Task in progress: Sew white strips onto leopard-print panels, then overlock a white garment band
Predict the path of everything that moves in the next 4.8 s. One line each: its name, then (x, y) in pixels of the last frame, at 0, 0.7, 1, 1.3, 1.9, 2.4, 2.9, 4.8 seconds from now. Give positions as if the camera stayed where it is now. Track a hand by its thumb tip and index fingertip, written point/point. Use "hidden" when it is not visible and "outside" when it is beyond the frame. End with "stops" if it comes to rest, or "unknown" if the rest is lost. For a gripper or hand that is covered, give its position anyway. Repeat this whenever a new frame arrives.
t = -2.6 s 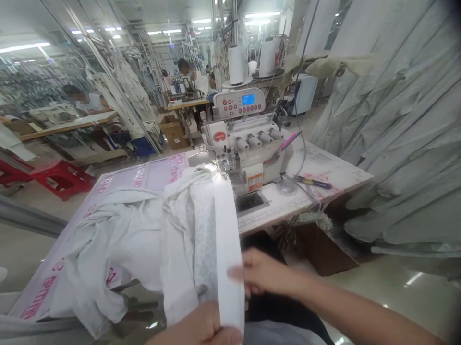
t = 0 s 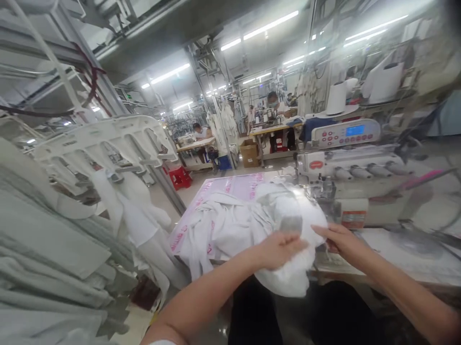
white trousers with elastic waistband: (251, 222) (254, 239) (259, 241) (260, 238) (261, 230) (259, 215) (259, 213) (271, 208)
right hand: (311, 226)/(321, 236) (322, 308)/(342, 341) (326, 328)/outside (332, 325)/outside (328, 297)/(338, 319) (318, 236)/(326, 253) (318, 219)/(322, 230) (316, 201)/(331, 205)

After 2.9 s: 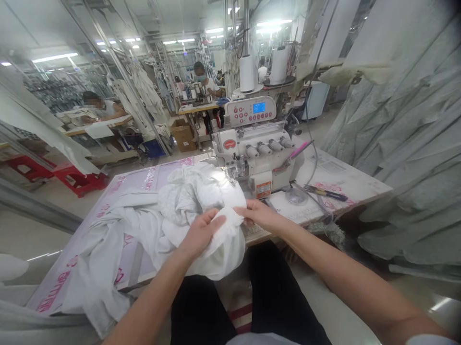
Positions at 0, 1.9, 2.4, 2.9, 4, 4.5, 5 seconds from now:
right hand: (232, 209)/(238, 216) (228, 190)/(239, 193) (231, 205)/(241, 214) (229, 217)/(236, 232) (230, 221)/(233, 235) (229, 217)/(232, 232) (231, 232)/(234, 245)

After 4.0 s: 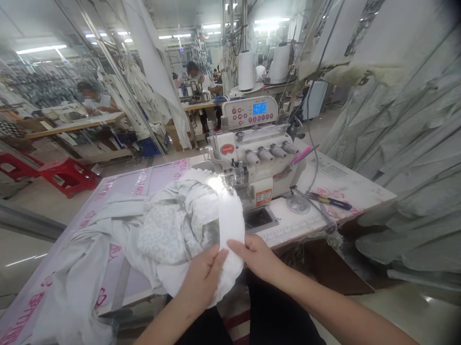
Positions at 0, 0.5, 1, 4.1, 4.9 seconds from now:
white trousers with elastic waistband: (158, 235) (152, 231) (157, 249) (152, 281) (159, 258)
left hand: (221, 248)/(227, 252) (178, 216)/(180, 217) (246, 325)/(235, 339) unknown
right hand: (228, 239)/(231, 253) (227, 234)/(230, 249) (230, 254)/(233, 266) outside (247, 338)/outside

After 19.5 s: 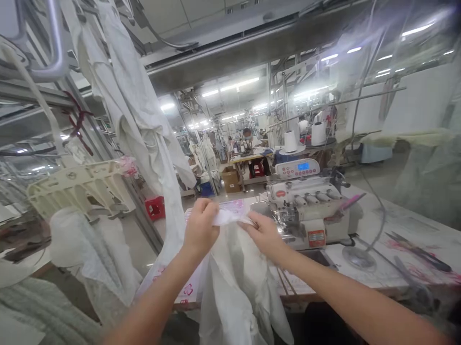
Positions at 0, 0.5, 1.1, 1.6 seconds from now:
white trousers with elastic waistband: (236, 273) (264, 273) (220, 262) (215, 259)
left hand: (213, 218)/(218, 212) (220, 297)/(218, 283) (242, 250)/(244, 260) (222, 241)/(224, 247)

